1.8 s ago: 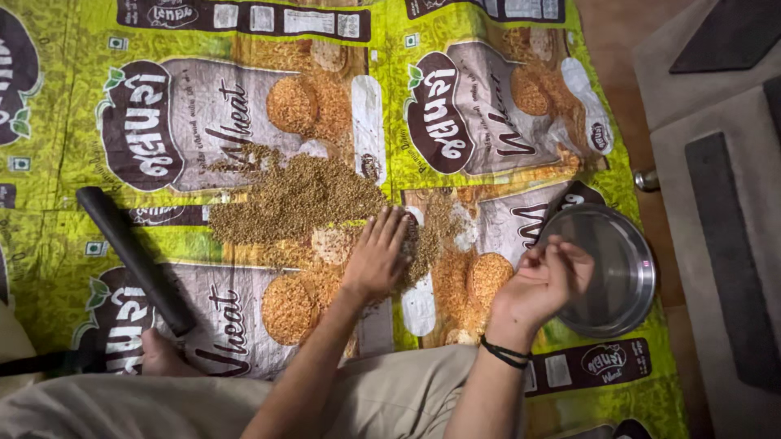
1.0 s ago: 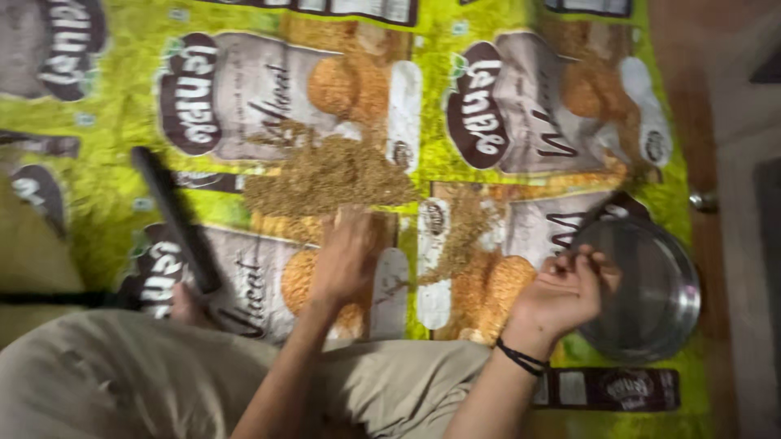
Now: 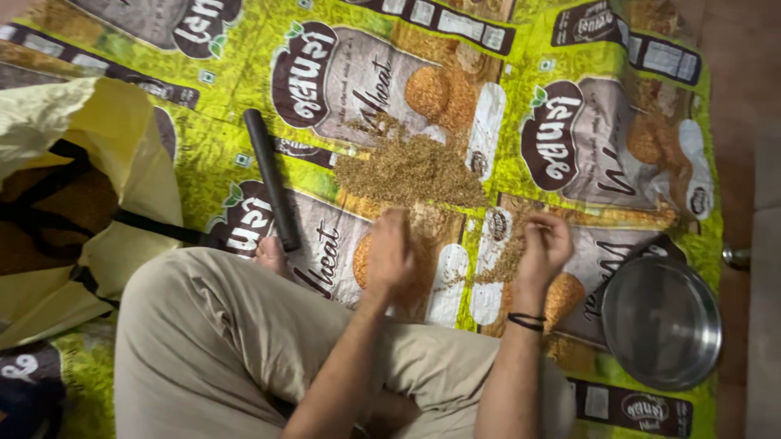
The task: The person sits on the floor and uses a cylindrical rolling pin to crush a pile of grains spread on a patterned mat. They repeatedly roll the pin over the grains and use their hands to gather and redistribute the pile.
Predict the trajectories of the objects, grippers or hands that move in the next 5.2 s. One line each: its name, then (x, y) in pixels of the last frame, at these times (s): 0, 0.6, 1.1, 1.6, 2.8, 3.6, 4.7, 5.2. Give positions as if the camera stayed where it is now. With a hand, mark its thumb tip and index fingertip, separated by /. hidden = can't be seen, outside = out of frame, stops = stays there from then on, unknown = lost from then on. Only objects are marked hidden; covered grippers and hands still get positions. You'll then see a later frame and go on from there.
left hand: (411, 238)/(401, 207) (455, 251)/(458, 215) (475, 274)/(479, 235) (525, 245)/(524, 214) (542, 263)/(534, 224) (458, 231)/(472, 209) (377, 192)/(381, 179) (373, 207)/(353, 161)
right hand: (530, 223)/(533, 216) (534, 226)/(536, 221) (595, 241)/(602, 238) (625, 263)/(639, 267) (650, 283)/(667, 287) (563, 231)/(571, 219) (460, 208)/(491, 188) (439, 214)/(462, 180)

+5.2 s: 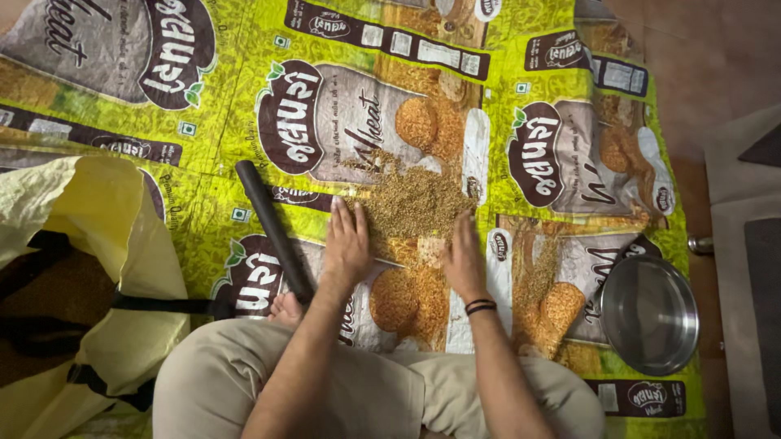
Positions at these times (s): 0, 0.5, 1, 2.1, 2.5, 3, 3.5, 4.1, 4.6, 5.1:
black cylindrical rolling pin: (275, 233) (275, 233) (275, 233) (297, 236) (377, 263) (404, 270) (400, 305) (356, 271) (358, 267) (355, 264)
left hand: (379, 245)/(353, 202) (382, 253)/(368, 211) (327, 234)/(350, 203) (299, 232)/(310, 226) (376, 262)/(374, 257) (404, 275)/(412, 263) (405, 305)/(412, 299) (360, 260)/(361, 260) (356, 267)/(364, 256) (351, 264)/(360, 256)
right hand: (442, 242)/(462, 209) (432, 254)/(450, 222) (417, 270)/(425, 231) (415, 269)/(430, 237) (406, 270)/(407, 244) (439, 284)/(444, 264) (440, 321)/(446, 298) (449, 318)/(450, 321) (436, 339)/(437, 338) (404, 346)/(404, 339)

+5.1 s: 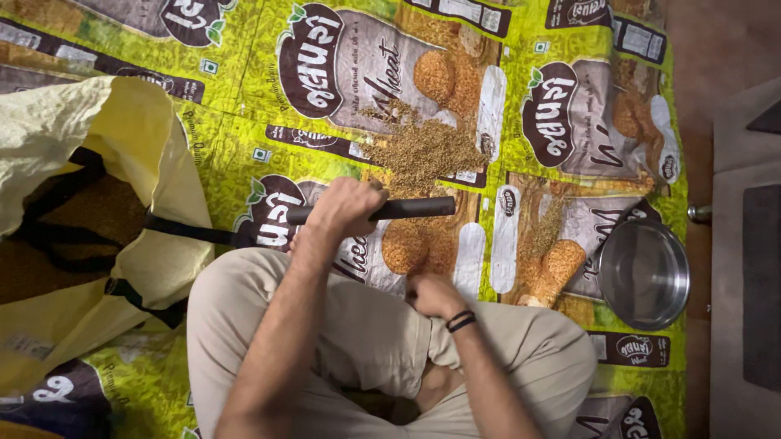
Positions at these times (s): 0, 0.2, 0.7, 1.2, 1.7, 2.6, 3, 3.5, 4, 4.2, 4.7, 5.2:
black cylindrical rolling pin: (371, 211) (373, 211) (375, 208) (376, 206) (406, 213) (411, 226) (418, 212) (411, 212) (412, 211) (412, 210) (409, 210) (412, 201)
left hand: (364, 214)/(373, 206) (366, 214)/(377, 202) (368, 208)/(380, 197) (369, 213)/(377, 197) (406, 215)/(411, 210) (390, 196)/(372, 154) (385, 165)/(364, 133) (380, 165)/(364, 130) (372, 167)/(358, 133) (373, 146)/(369, 123) (371, 172)/(366, 168) (378, 149)/(375, 150)
right hand: (408, 299)/(408, 293) (381, 286)/(369, 280) (357, 280)/(352, 270) (358, 266)/(352, 252) (490, 212)/(475, 208) (462, 208)/(470, 199) (468, 176)/(464, 170) (463, 179)/(460, 173) (468, 173)/(465, 163) (460, 161)/(458, 149) (461, 190)/(458, 185) (461, 155)/(458, 142)

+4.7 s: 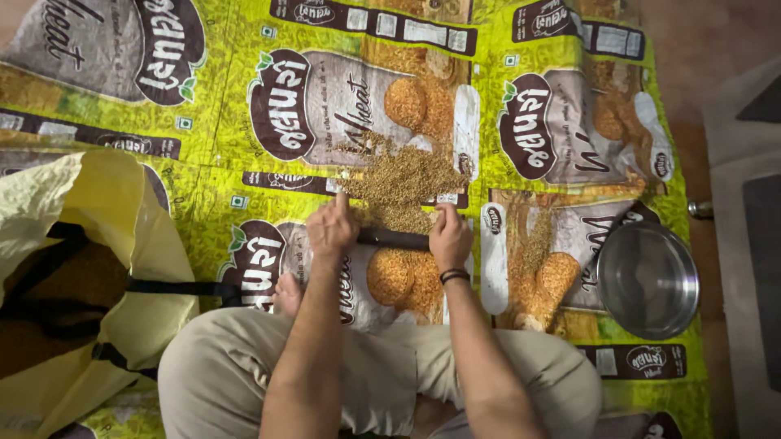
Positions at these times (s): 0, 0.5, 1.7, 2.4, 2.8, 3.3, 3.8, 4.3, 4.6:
black cylindrical rolling pin: (390, 239) (395, 227) (395, 238) (394, 234) (389, 242) (398, 245) (397, 222) (400, 243) (394, 232)
left hand: (348, 204)/(343, 200) (356, 178)/(354, 178) (360, 211)/(358, 213) (362, 205)/(355, 207) (363, 198)/(361, 198) (358, 223)/(361, 220) (351, 178)/(352, 177) (365, 220)/(365, 216) (362, 189)/(364, 185)
right hand: (443, 213)/(440, 209) (442, 176)/(438, 163) (439, 219)/(435, 210) (440, 216)/(436, 207) (446, 207)/(440, 202) (452, 231)/(445, 228) (446, 173)/(440, 171) (449, 228)/(442, 228) (454, 204)/(447, 202)

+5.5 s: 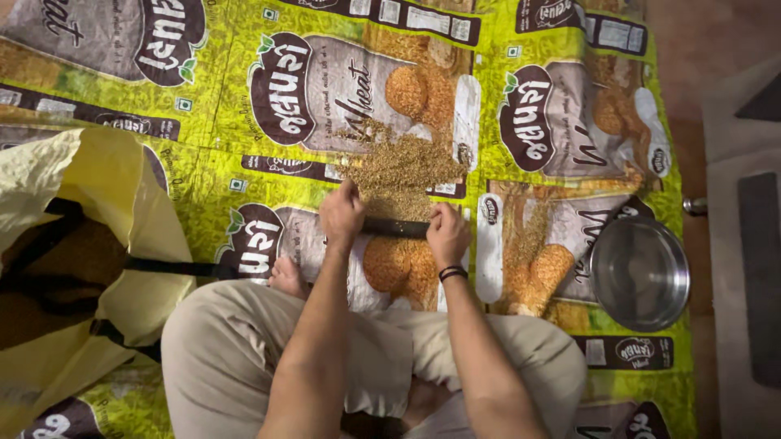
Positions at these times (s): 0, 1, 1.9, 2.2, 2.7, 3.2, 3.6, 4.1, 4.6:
black cylindrical rolling pin: (393, 228) (390, 237) (396, 251) (396, 242) (395, 238) (396, 228) (396, 226) (399, 232) (405, 221)
left hand: (357, 194)/(355, 194) (355, 205)/(353, 191) (360, 217)/(338, 186) (355, 190)/(334, 178) (363, 201)/(338, 175) (350, 175)/(342, 164) (349, 188)/(332, 176) (361, 198)/(353, 191) (372, 176)/(364, 171)
right hand: (441, 215)/(437, 214) (438, 223)/(435, 219) (451, 227)/(455, 218) (456, 212)/(462, 203) (456, 219)/(457, 202) (456, 195)/(452, 182) (452, 209)/(448, 198) (452, 201)/(446, 194) (452, 180)/(444, 172)

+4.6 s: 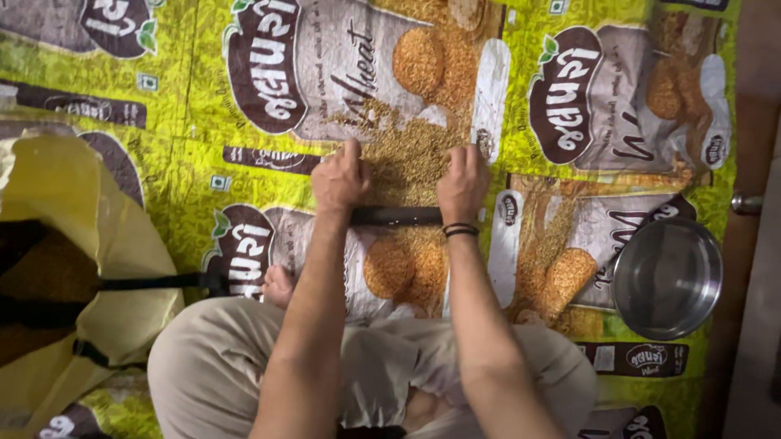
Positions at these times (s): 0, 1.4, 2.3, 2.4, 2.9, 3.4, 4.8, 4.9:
black cylindrical rolling pin: (400, 216) (406, 233) (482, 279) (490, 255) (333, 163) (310, 133) (322, 135) (322, 136)
left hand: (363, 159)/(354, 153) (445, 242)/(442, 209) (462, 267)/(451, 195) (475, 252)/(483, 210) (355, 177)/(341, 171) (342, 142)/(325, 142) (350, 133)/(333, 141) (350, 133)/(332, 140)
right hand: (459, 168)/(450, 160) (502, 202)/(500, 199) (646, 274)/(569, 306) (611, 252)/(545, 286) (334, 241)/(332, 210) (363, 233)/(375, 199) (462, 218)/(487, 193) (471, 217)/(496, 192)

